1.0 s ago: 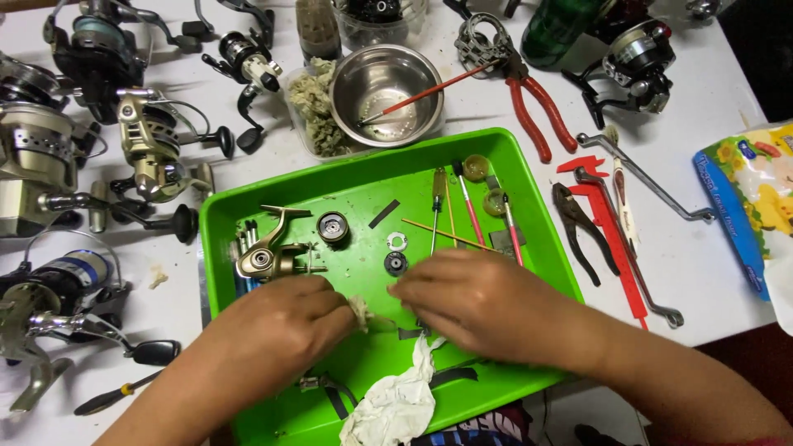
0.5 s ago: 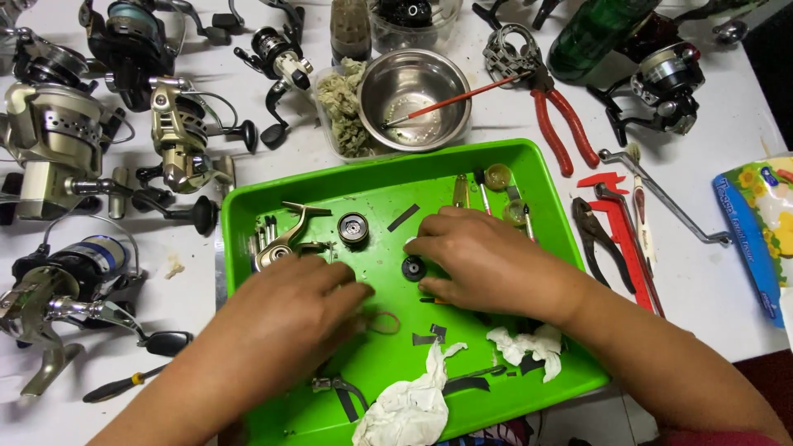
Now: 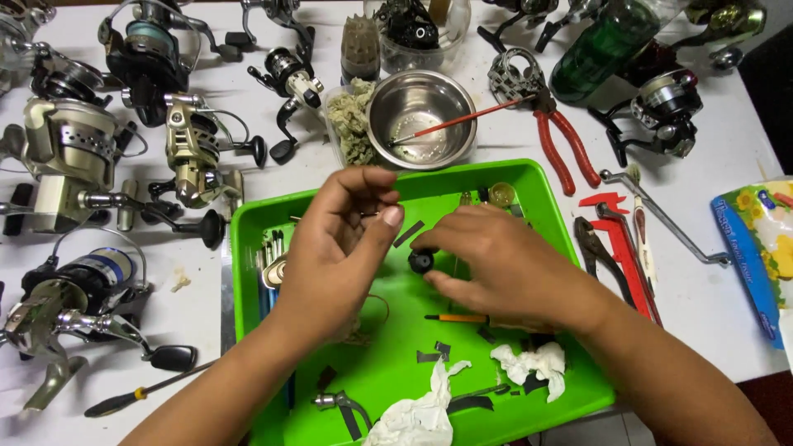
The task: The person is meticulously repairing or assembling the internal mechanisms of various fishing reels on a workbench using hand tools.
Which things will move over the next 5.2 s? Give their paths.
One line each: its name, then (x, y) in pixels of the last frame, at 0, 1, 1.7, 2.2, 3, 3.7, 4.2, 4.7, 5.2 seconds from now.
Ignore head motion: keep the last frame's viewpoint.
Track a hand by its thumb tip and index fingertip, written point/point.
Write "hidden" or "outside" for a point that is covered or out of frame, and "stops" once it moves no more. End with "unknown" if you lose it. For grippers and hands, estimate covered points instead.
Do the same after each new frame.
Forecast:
small black round reel knob: (421, 260) (435, 252) (431, 253) (433, 250) (430, 251) (430, 256) (396, 194) (392, 192) (426, 251)
silver notched washer: (419, 261) (419, 261) (419, 261) (419, 261) (419, 261) (419, 261) (419, 261) (415, 265) (454, 229)
left hand: (394, 214)/(391, 183) (427, 265)/(450, 229) (426, 270)/(444, 232) (424, 267)/(443, 237) (426, 270)/(443, 234) (428, 271)/(446, 239) (391, 215)/(399, 177) (387, 213)/(394, 173) (417, 273)/(433, 236)
right hand: (425, 279)/(415, 250) (447, 254)/(435, 236) (439, 252)/(439, 241) (436, 256)/(433, 234) (433, 261)/(441, 244) (441, 254)/(433, 247) (433, 249)/(425, 242) (422, 272)/(421, 258) (465, 233)/(450, 213)

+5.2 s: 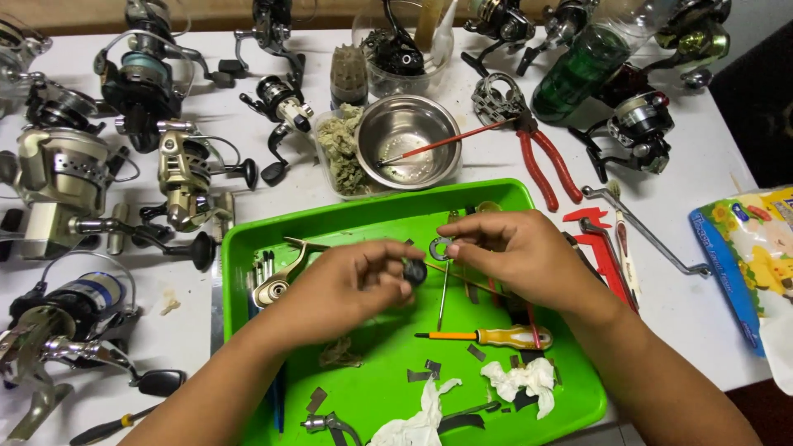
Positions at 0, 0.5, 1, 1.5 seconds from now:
small black round reel knob: (414, 270) (411, 300) (397, 293) hidden
silver notched washer: (441, 248) (453, 261) (448, 265) (432, 270)
left hand: (405, 292)/(421, 255) (396, 311)/(402, 300) (375, 298)/(378, 293) (420, 280)/(428, 274)
right hand: (452, 251)/(437, 232) (464, 263)/(452, 246) (458, 269)/(447, 248) (442, 277)/(439, 253)

